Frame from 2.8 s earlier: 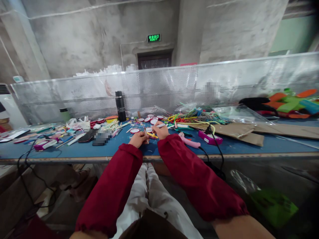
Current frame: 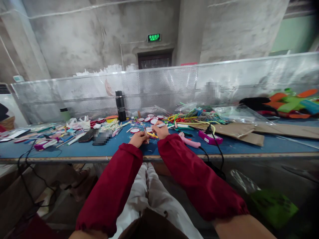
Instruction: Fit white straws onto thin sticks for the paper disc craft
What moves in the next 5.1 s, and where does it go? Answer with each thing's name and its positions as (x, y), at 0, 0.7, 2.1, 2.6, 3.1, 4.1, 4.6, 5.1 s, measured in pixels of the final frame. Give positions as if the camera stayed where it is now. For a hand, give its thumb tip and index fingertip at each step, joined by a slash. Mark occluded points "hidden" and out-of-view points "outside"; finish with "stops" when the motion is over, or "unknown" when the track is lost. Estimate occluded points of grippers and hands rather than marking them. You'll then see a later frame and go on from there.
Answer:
white marker pen: hidden (161, 125) (153, 128) (151, 129) (149, 130) (150, 132) (152, 135) (153, 133)
left hand: (153, 136)/(149, 137) (153, 136)/(149, 137) (146, 126)/(149, 134) unknown

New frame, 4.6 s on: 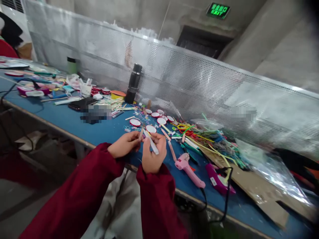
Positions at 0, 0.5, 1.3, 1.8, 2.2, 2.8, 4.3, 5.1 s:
right hand: (146, 138)/(148, 134) (150, 136)/(151, 137) (152, 136)/(151, 138) (150, 138)/(150, 140) stops

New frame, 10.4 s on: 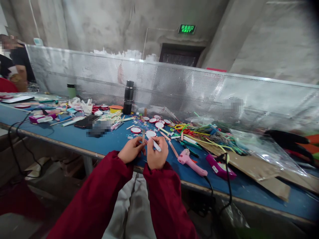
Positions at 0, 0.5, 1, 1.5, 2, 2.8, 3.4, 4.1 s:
left hand: (149, 143)/(147, 145) (149, 143)/(147, 144) (150, 143)/(147, 145) (150, 143)/(147, 145) (149, 143)/(146, 145) (149, 143)/(147, 145) (149, 143)/(146, 145) (146, 137)/(145, 143)

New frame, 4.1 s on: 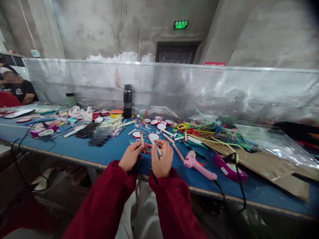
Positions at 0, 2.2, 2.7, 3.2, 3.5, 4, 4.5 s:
white marker pen: (156, 147) hidden (155, 134) (152, 132) (151, 132) (151, 133) (152, 134)
flat wooden craft stick: (142, 139) hidden (152, 129) (149, 125) (148, 125) (145, 125) (144, 124)

